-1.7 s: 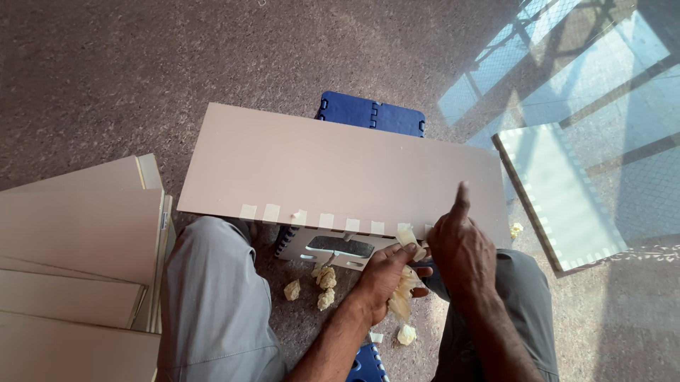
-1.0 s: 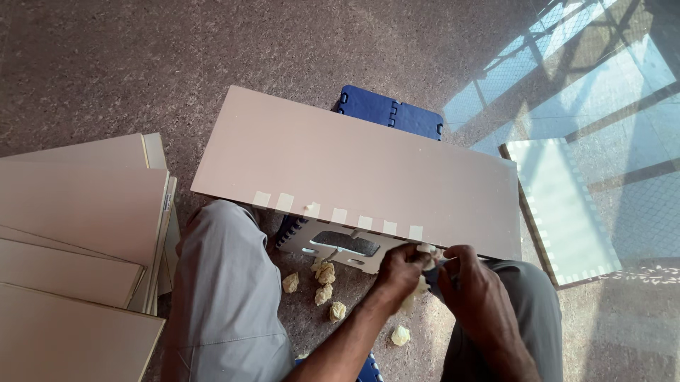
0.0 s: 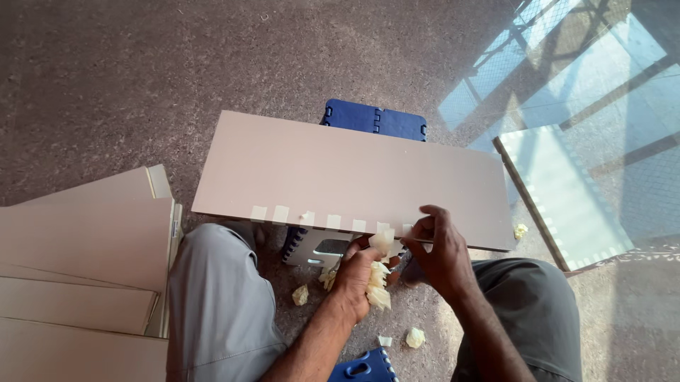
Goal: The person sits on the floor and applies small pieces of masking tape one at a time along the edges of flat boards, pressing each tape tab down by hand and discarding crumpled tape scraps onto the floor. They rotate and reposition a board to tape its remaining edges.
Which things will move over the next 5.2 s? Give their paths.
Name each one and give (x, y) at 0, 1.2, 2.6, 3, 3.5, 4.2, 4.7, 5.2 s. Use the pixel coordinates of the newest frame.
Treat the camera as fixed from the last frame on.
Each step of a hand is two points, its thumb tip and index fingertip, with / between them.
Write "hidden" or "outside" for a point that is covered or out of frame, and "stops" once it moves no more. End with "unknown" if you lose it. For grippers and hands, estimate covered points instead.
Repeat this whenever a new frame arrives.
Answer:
crumpled wad of masking tape: (379, 276) (375, 285) (379, 288) (360, 289) (334, 275) (357, 284) (361, 281) (369, 264)
left hand: (385, 255)/(378, 244) (387, 260)/(383, 255) (389, 249)/(389, 245) (356, 265)/(354, 254) (336, 254)/(333, 240) (358, 265)/(362, 258) (372, 256)/(371, 255) (362, 249)/(360, 253)
right hand: (406, 241)/(425, 211) (414, 238)/(419, 230) (383, 259)/(388, 240) (375, 245)/(386, 216) (375, 242)/(387, 218) (390, 234)/(394, 217) (392, 276)/(397, 274) (373, 268)/(377, 246)

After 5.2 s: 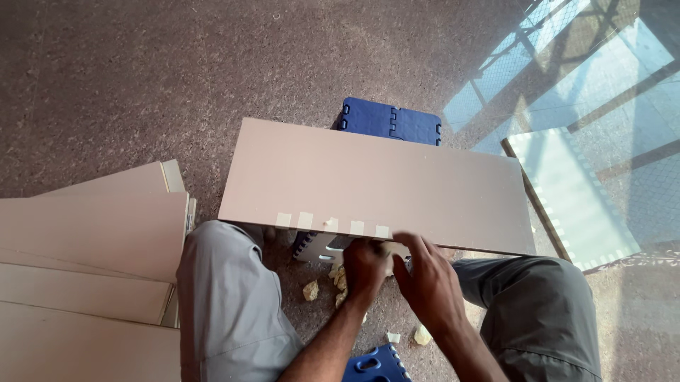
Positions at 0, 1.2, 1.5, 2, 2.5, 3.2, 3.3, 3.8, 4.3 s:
crumpled wad of masking tape: (389, 258) (367, 285) (372, 271) (373, 256) (337, 281) (340, 257) (341, 258) (335, 259) (355, 264)
left hand: (382, 243)/(380, 247) (364, 266)/(369, 246) (375, 251)/(371, 247) (371, 243)/(364, 239) (330, 261)/(331, 249) (335, 245)/(336, 239) (334, 246)/(335, 238) (331, 241)/(335, 250) (351, 249)/(338, 237)
right hand: (396, 261)/(399, 240) (388, 229)/(388, 217) (387, 266)/(395, 243) (378, 251)/(386, 224) (351, 235)/(366, 198) (360, 230)/(364, 209) (360, 225)/(360, 203) (362, 233)/(372, 228) (363, 260)/(365, 251)

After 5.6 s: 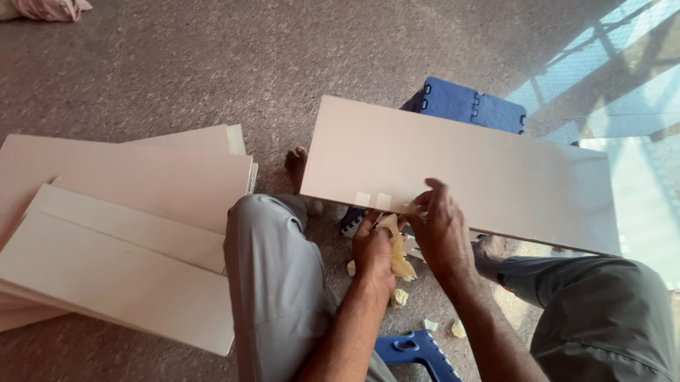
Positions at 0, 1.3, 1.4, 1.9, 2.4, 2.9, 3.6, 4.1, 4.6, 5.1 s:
crumpled wad of masking tape: (397, 250) (402, 242) (401, 243) (406, 246) (411, 254) (403, 257) (370, 266) (382, 266) (368, 254) (395, 274)
left hand: (388, 234)/(383, 210) (392, 221)/(396, 209) (392, 224)/(394, 211) (397, 234)/(396, 222) (415, 238)/(405, 235) (398, 242)/(400, 237) (371, 241)/(367, 231) (378, 243)/(384, 238) (367, 236)/(375, 230) (394, 259)/(394, 250)
right hand: (413, 210)/(429, 185) (411, 208)/(419, 187) (413, 205)/(427, 184) (415, 212)/(418, 201) (418, 269)/(418, 263) (409, 248)/(409, 220) (400, 220)/(407, 201) (401, 225)/(402, 198) (404, 246)/(404, 244) (427, 265)/(423, 259)

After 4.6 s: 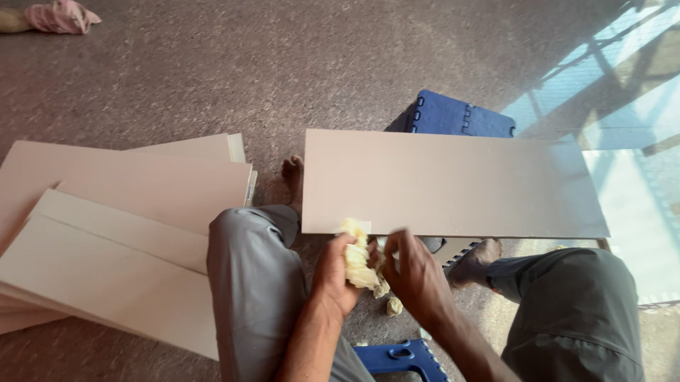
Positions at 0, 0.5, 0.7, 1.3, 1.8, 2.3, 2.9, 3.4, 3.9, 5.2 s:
crumpled wad of masking tape: (358, 260) (386, 280) (392, 284) (379, 279) (370, 266) (371, 272) (351, 263) (356, 267) (365, 275) (386, 277)
left hand: (357, 242)/(365, 237) (384, 265)/(385, 257) (394, 267)/(382, 251) (374, 241)/(377, 234) (363, 247)/(362, 231) (362, 257)/(356, 225) (339, 241)/(350, 234) (353, 244)/(358, 243) (365, 260)/(367, 253) (378, 251)/(392, 256)
right hand: (392, 252)/(393, 251) (415, 271)/(412, 265) (418, 256)/(417, 247) (365, 242)/(369, 210) (364, 232)/(375, 196) (369, 222)/(376, 204) (370, 217)/(369, 203) (375, 267)/(377, 265) (387, 265)/(390, 256) (417, 242)/(414, 247)

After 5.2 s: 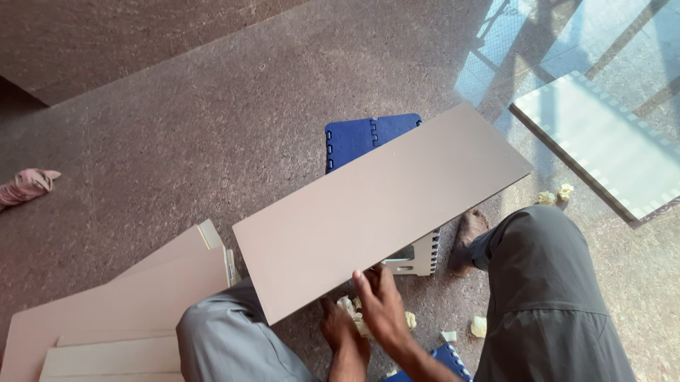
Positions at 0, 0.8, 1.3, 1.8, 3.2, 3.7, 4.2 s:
long pinkish-beige board: (380, 209) (382, 201) (341, 220) (255, 249) outside outside outside
crumpled wad of masking tape: (354, 314) (374, 297) hidden hidden hidden hidden hidden
left hand: (336, 293)/(355, 290) (352, 287)/(350, 274) (257, 317)/(235, 310) outside/(175, 355) outside outside (326, 194)/(331, 171)
right hand: (360, 272)/(367, 274) (380, 256)/(378, 257) (354, 234)/(350, 235) (291, 254)/(289, 255) outside (140, 372)/(137, 375) (366, 177)/(341, 169)

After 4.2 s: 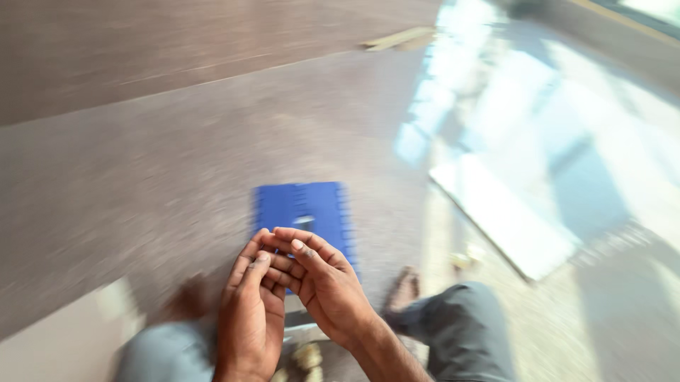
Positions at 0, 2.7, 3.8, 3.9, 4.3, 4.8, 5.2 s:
grey board edged with tape tabs: (504, 215) (483, 237) (415, 223) (408, 217) (302, 233) (287, 233) (285, 238)
left hand: (260, 258)/(268, 235) (458, 243)/(448, 250) (331, 247)/(318, 249) (315, 256)/(303, 257) (223, 347)/(231, 329) (229, 353)/(237, 342) (229, 351)/(237, 342)
right hand: (300, 242)/(277, 234) (495, 236)/(516, 242) (414, 280)/(431, 294) (423, 286)/(440, 301) (417, 297)/(427, 326) (377, 297)/(374, 317) (371, 292)/(367, 313)

